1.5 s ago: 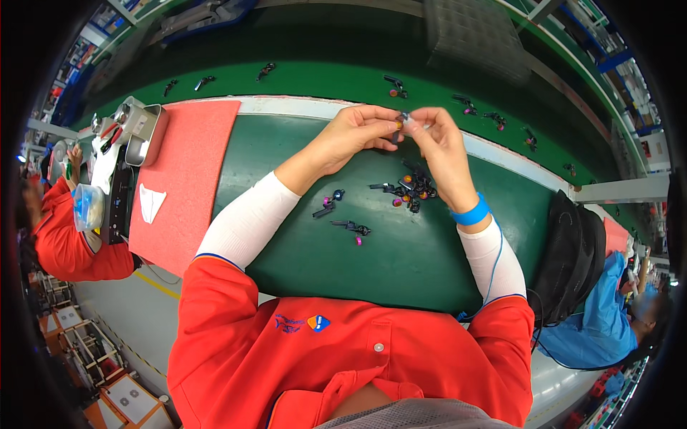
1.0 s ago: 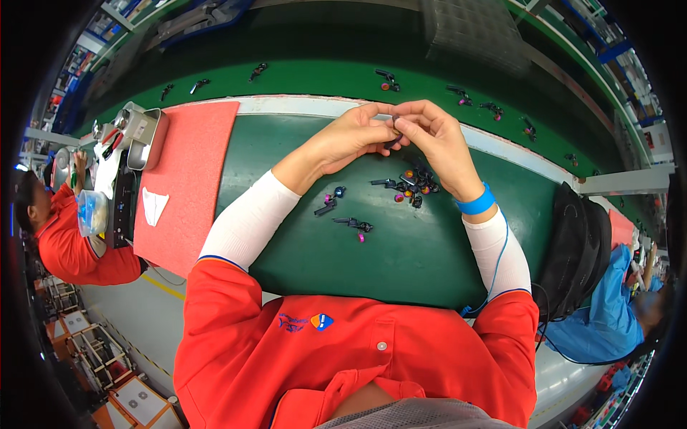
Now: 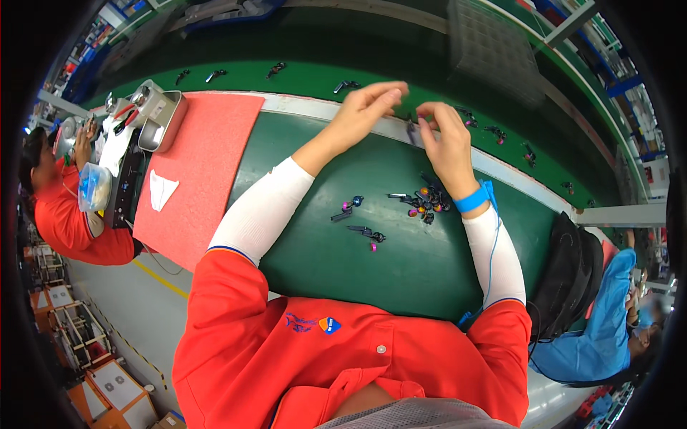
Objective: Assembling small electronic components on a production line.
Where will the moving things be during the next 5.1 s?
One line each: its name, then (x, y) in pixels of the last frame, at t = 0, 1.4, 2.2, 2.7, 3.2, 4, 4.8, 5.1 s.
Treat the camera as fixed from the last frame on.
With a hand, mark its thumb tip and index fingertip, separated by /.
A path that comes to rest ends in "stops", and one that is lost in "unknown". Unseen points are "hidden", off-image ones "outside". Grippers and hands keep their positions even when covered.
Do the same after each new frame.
black electronic component with colored discs: (413, 129) (425, 152) (431, 149) (440, 139) (439, 137) (441, 140) (381, 86) (338, 82)
black electronic component with colored discs: (467, 116) (467, 116) (467, 116) (467, 116) (467, 116) (467, 116) (467, 116) (405, 88)
left hand: (400, 98)/(403, 86) (418, 136)/(417, 141) (417, 136)/(420, 133) (420, 139)/(428, 135) (419, 142)/(424, 130) (416, 135)/(422, 124) (365, 85)/(357, 71) (351, 80)/(342, 69)
right hand: (421, 121)/(422, 112) (424, 141)/(427, 137) (428, 142)/(429, 135) (432, 138)/(439, 130) (433, 137)/(435, 136) (428, 136)/(430, 125) (419, 111)/(421, 105) (407, 102)/(410, 101)

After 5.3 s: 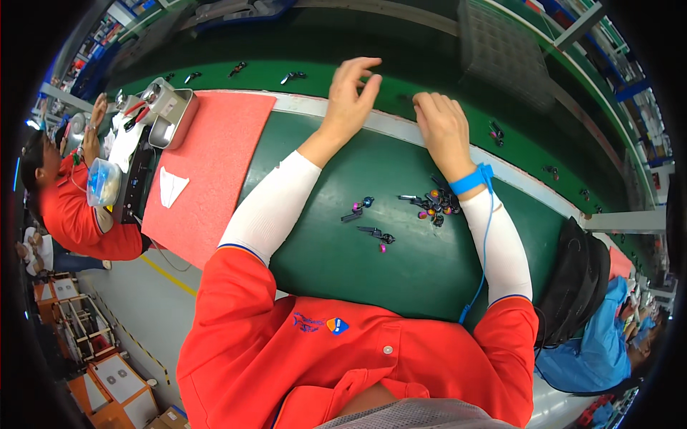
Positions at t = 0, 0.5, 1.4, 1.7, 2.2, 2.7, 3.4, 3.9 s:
black electronic component with colored discs: (415, 102) (435, 147) (438, 155) (449, 155) (439, 156) (449, 140) stops
left hand: (383, 79)/(377, 65) (422, 129)/(428, 135) (424, 140)/(425, 143) (428, 144)/(427, 140) (425, 139)/(430, 139) (427, 141)/(436, 136) stops
right hand: (422, 109)/(424, 108) (440, 138)/(440, 132) (430, 145)/(434, 138) (433, 148)/(434, 139) (434, 146)/(434, 138) (444, 140)/(447, 133) (449, 138)/(454, 132) (439, 142)/(437, 141)

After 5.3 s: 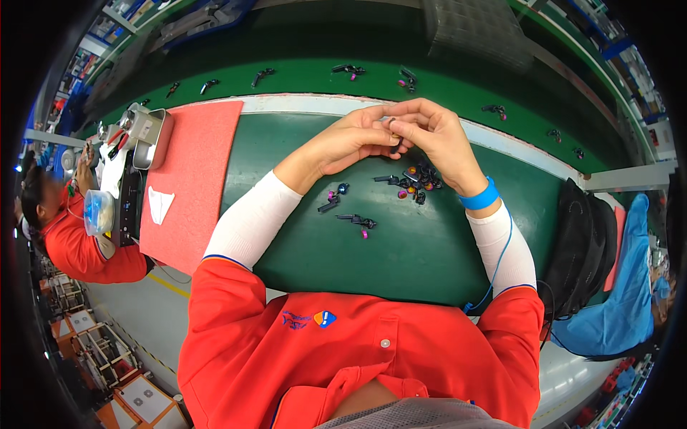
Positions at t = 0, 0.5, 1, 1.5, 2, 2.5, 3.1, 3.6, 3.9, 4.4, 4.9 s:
black electronic component with colored discs: (394, 133) (304, 61) (281, 65) stops
black electronic component with colored discs: (348, 71) (348, 71) (335, 70) (396, 147) stops
black electronic component with colored discs: (407, 79) (407, 79) (394, 84) (392, 102) (405, 116) (401, 130) (402, 129) (402, 130) (405, 124) (409, 115) (412, 112)
left hand: (398, 134)/(411, 114) (308, 69)/(308, 61) (334, 74)/(343, 60) (393, 107)/(400, 92) (400, 115)/(411, 117) (399, 119)/(406, 123) (397, 120)/(398, 116) (399, 121)/(404, 128) (400, 118)/(406, 113) (402, 118)/(411, 115) (404, 126)/(408, 110)
right hand: (396, 124)/(389, 116) (419, 90)/(423, 81) (392, 81)/(394, 74) (397, 112)/(405, 105) (415, 114)/(421, 108) (409, 118)/(411, 111) (408, 126)/(409, 126) (414, 123)/(406, 112) (412, 124)/(410, 114) (417, 113)/(422, 108) (420, 114)/(431, 107)

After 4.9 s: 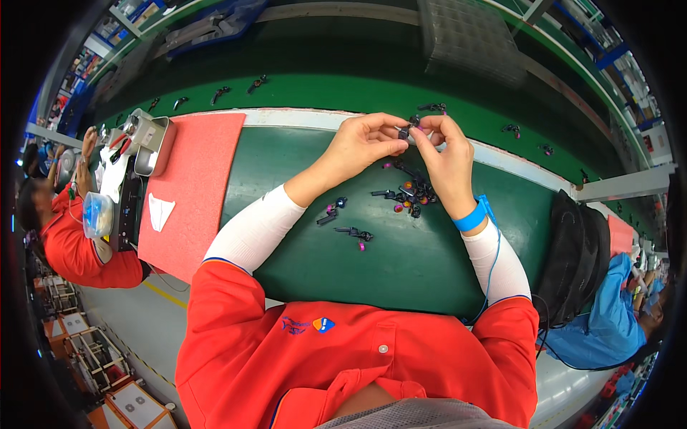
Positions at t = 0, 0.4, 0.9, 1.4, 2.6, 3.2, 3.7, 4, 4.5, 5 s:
black electronic component with colored discs: (409, 129) (409, 132) (408, 131) (405, 135) (337, 78) (291, 90) stops
black electronic component with colored discs: (434, 107) (434, 107) (434, 107) (434, 107) (404, 100) (408, 134) (419, 135) (393, 131) (402, 145) (392, 150)
left hand: (401, 142)/(406, 127) (400, 140)/(404, 125) (398, 136)/(406, 126) (397, 133)/(406, 125) (332, 82)/(329, 71) (404, 117)/(414, 118) (415, 130)/(417, 131) (396, 128)/(397, 133) (401, 135)/(399, 132) (397, 130)/(401, 138)
right hand: (417, 130)/(427, 123) (412, 135)/(416, 134) (412, 132)/(412, 132) (406, 137)/(409, 130) (419, 106)/(424, 100) (425, 122)/(429, 118) (427, 126)/(427, 120) (412, 130)/(412, 122) (409, 138)/(413, 135) (416, 139)/(410, 127)

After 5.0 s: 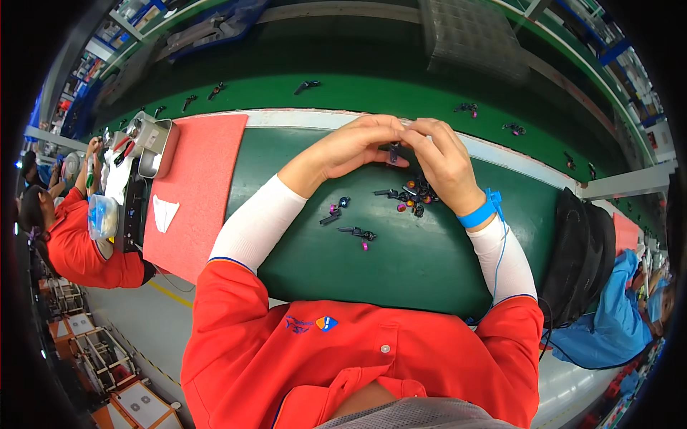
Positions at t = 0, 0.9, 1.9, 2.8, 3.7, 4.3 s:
black electronic component with colored discs: (395, 149) (415, 125) (418, 129) (415, 132) (416, 145) (423, 141)
left hand: (400, 129)/(405, 136) (409, 132)/(419, 127) (410, 140)/(416, 129) (409, 137)/(416, 126) (408, 140)/(416, 127) (414, 143)/(416, 128)
right hand: (420, 137)/(414, 126) (424, 129)/(427, 123) (430, 127)/(437, 120) (420, 132)/(423, 131) (417, 131)/(410, 122) (431, 120)/(424, 115)

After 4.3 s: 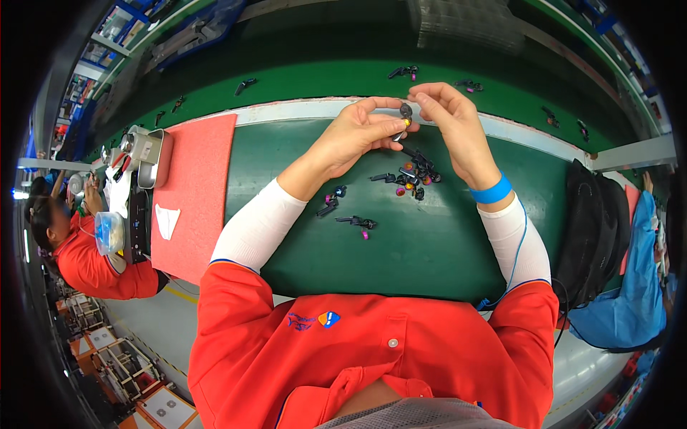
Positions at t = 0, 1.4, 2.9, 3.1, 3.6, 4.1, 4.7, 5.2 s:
black electronic component with colored discs: (404, 119) (269, 79) stops
black electronic component with colored discs: (405, 73) (372, 96) (390, 129) (390, 123) (380, 142) (386, 134) (393, 110) (393, 110)
left hand: (404, 123)/(406, 107) (371, 82)/(381, 69) (387, 113)/(388, 110) (386, 115)/(389, 110) (387, 123)/(394, 137) (393, 121)/(399, 123) (393, 118)/(403, 110) (397, 119)/(402, 107)
right hand: (420, 97)/(413, 93) (397, 94)/(401, 88) (404, 124)/(408, 124) (405, 120)/(408, 119) (406, 132)/(392, 124) (404, 123)/(401, 116) (411, 112)/(416, 105) (412, 114)/(417, 112)

